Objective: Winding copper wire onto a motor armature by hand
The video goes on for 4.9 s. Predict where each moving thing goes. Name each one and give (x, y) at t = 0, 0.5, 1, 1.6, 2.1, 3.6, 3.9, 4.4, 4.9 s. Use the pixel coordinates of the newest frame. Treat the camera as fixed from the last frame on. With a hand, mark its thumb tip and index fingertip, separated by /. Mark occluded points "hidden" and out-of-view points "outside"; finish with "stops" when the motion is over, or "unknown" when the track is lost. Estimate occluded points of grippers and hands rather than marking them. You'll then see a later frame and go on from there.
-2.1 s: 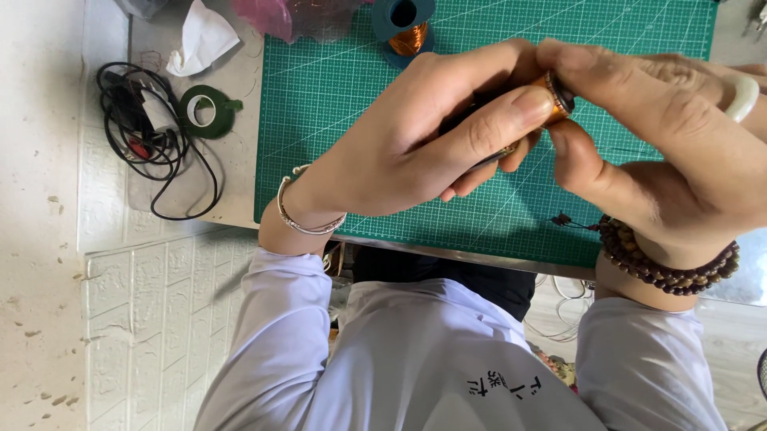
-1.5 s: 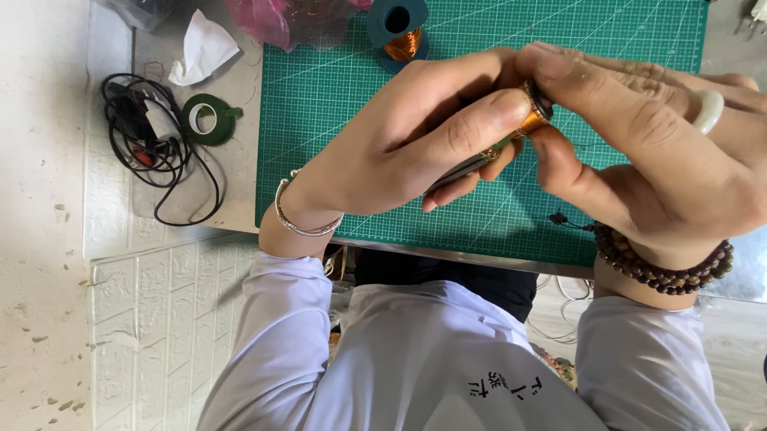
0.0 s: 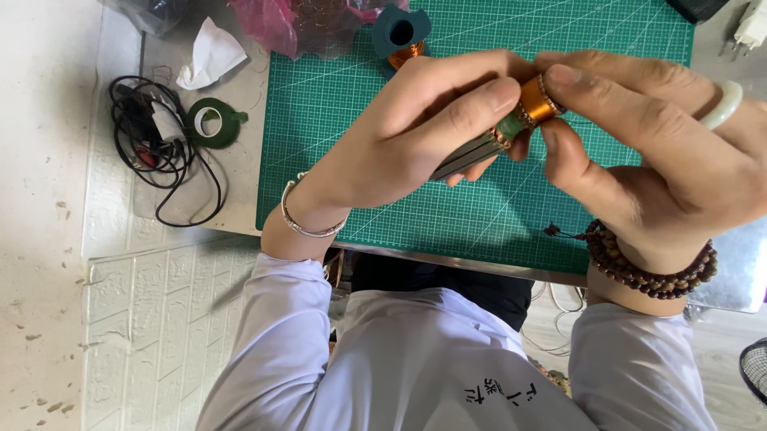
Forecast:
motor armature with copper winding: (497, 132) (490, 115) (494, 130) (500, 137) (505, 131) (509, 120) (516, 122) (515, 137) (519, 135)
left hand: (513, 90)/(520, 132) (515, 104)/(528, 108) (517, 152)/(530, 71) (520, 155)/(530, 75) (505, 127)/(535, 72) (512, 87)/(538, 57) (509, 106)/(549, 59) (533, 158)/(555, 76) (524, 145)/(554, 80)
right hand: (548, 120)/(561, 73) (545, 102)/(563, 74) (548, 112)/(571, 83) (547, 123)/(574, 82) (545, 107)/(564, 62) (550, 106)/(577, 71) (561, 103)/(588, 61) (580, 128)/(596, 55) (573, 123)/(606, 70)

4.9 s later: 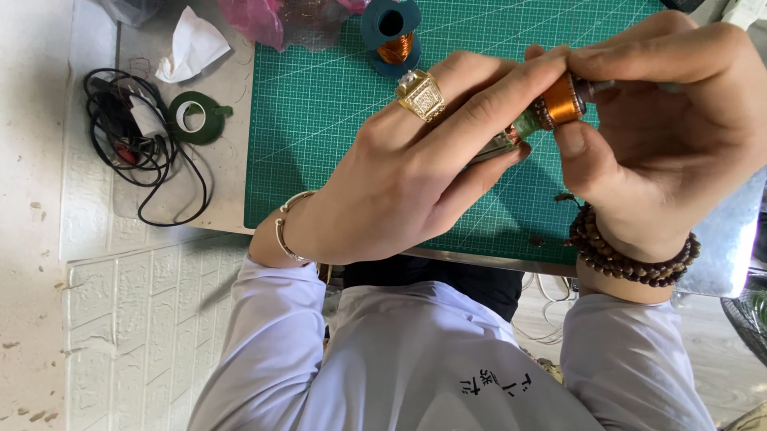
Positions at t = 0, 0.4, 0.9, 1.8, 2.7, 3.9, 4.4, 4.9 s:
motor armature with copper winding: (515, 128) (513, 125) (512, 117) (513, 128) (504, 147) (480, 165) (475, 153) (457, 142)
left hand: (520, 138)/(552, 71) (519, 91)/(557, 62) (508, 77)/(553, 58) (517, 88)/(554, 66) (527, 167)/(557, 87) (535, 173)/(522, 126) (521, 150)/(505, 121) (510, 137)/(490, 104)
right hand: (570, 115)/(602, 61) (561, 113)/(596, 75) (551, 100)/(594, 83) (551, 113)/(582, 93) (608, 128)/(580, 37) (643, 108)/(608, 94) unknown

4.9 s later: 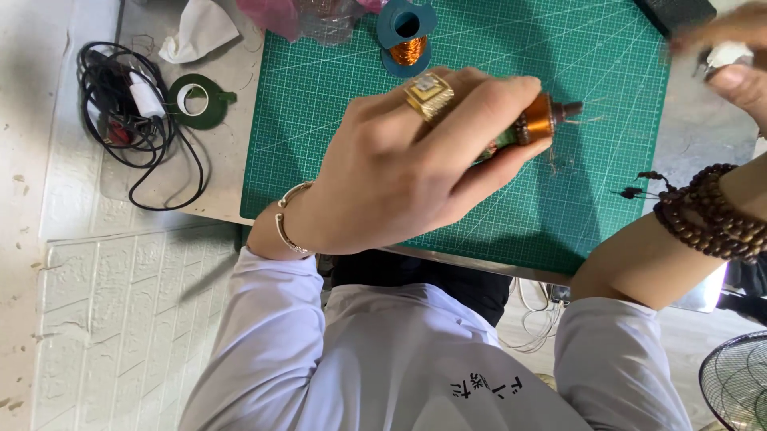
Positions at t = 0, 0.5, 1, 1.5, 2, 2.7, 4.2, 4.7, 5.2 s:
motor armature with copper winding: (489, 135) (513, 139) (515, 128) (507, 115) (489, 64) (473, 88) (438, 92) (367, 85) (446, 21)
left hand: (541, 134)/(528, 99) (528, 108)/(545, 104) (537, 104)/(543, 90) (552, 113)/(554, 69) (549, 74)/(539, 43) (542, 94)/(531, 49) (505, 100)/(488, 42) (429, 94)/(408, 34) (503, 29)/(499, 5)
right hand: (703, 66)/(677, 48) (556, 142)/(574, 100) (550, 115)/(575, 117) (573, 98)/(573, 39) (587, 45)/(591, 76) (515, 75)/(544, 81) outside/(612, 29) unknown

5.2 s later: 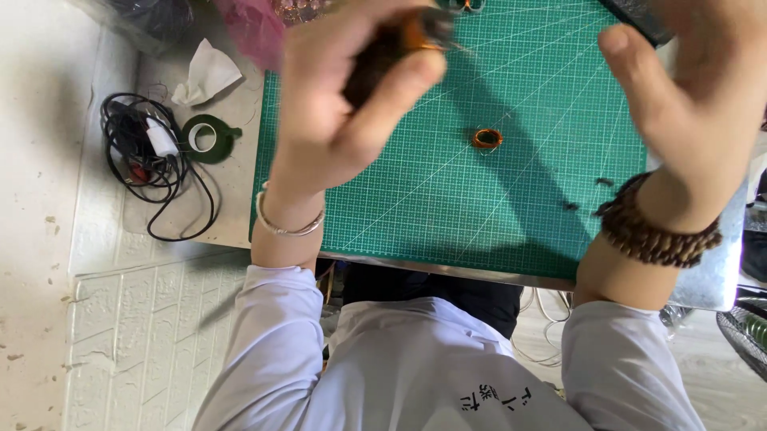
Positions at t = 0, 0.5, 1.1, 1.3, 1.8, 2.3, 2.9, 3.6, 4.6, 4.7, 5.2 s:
motor armature with copper winding: (391, 55) (485, 116) (484, 121) (480, 120) (478, 122) (484, 128) (484, 114) (456, 63) (459, 90) (458, 88) (459, 95)
left hand: (437, 57)/(438, 36) (510, 88)/(524, 110) (519, 105)/(520, 126) (518, 104)/(520, 128) (514, 105)/(511, 135) (520, 107)/(517, 143) (521, 95)/(507, 130) (502, 64)/(485, 51) (476, 40)/(507, 63) (470, 36)/(504, 62) (512, 87)/(494, 54)
right hand: (608, 50)/outside (529, 105)/(550, 37) (536, 111)/(550, 65) (535, 107)/(550, 64) (529, 115)/(554, 65) (527, 122)/(557, 67) (523, 111)/(554, 50) (521, 57)/(529, 63) (532, 88)/(518, 83) (534, 80)/(526, 77) (548, 75)/(540, 64)

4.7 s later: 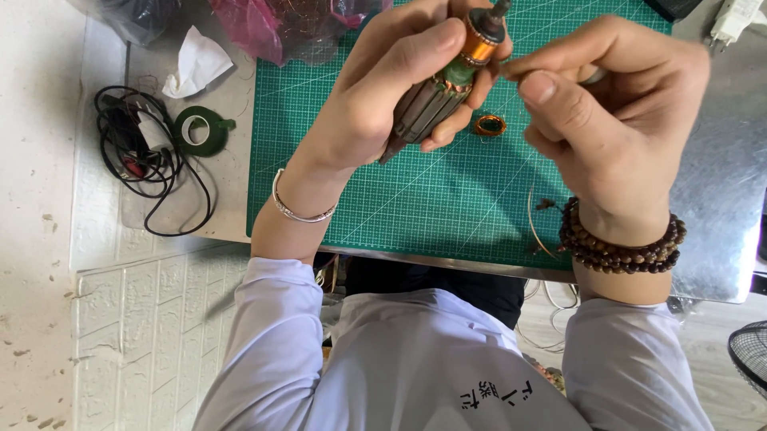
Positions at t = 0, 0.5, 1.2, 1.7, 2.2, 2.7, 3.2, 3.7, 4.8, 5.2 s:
motor armature with copper winding: (446, 87) (449, 94) (458, 118) (467, 123) (479, 134) (480, 132) (483, 136) (481, 136) (484, 128) (486, 129)
left hand: (456, 32)/(496, 58) (506, 85)/(485, 49) (461, 81)/(468, 98) (485, 145)/(488, 93) (481, 149)/(500, 95) (477, 117)/(500, 93) (485, 122)/(511, 111) (478, 117)/(509, 101) (480, 128)/(508, 93) (485, 127)/(510, 98)
right hand: (532, 74)/(524, 70) (547, 69)/(539, 56) (501, 111)/(516, 70) (502, 126)/(528, 71) (511, 137)/(532, 70) (520, 125)/(537, 70) (532, 133)/(539, 85) (527, 126)/(652, 19) (534, 132)/(568, 73) (538, 122)/(564, 74)

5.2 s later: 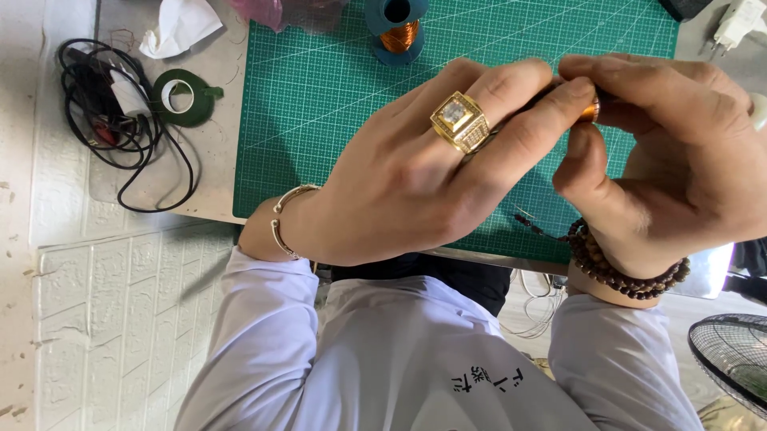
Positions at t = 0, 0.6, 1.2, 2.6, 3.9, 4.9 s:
motor armature with copper winding: (532, 117) (533, 113) (521, 111) (527, 105) (523, 124) (516, 108)
left hand: (543, 114)/(576, 84) (539, 100)/(575, 85) (510, 85)/(579, 84) (528, 91)/(583, 74) (532, 136)/(575, 88) (501, 87)/(566, 82)
right hand: (580, 114)/(620, 63) (578, 103)/(637, 29) (568, 116)/(563, 75) (595, 107)/(584, 48) (582, 113)/(572, 70) (579, 98)/(555, 74)

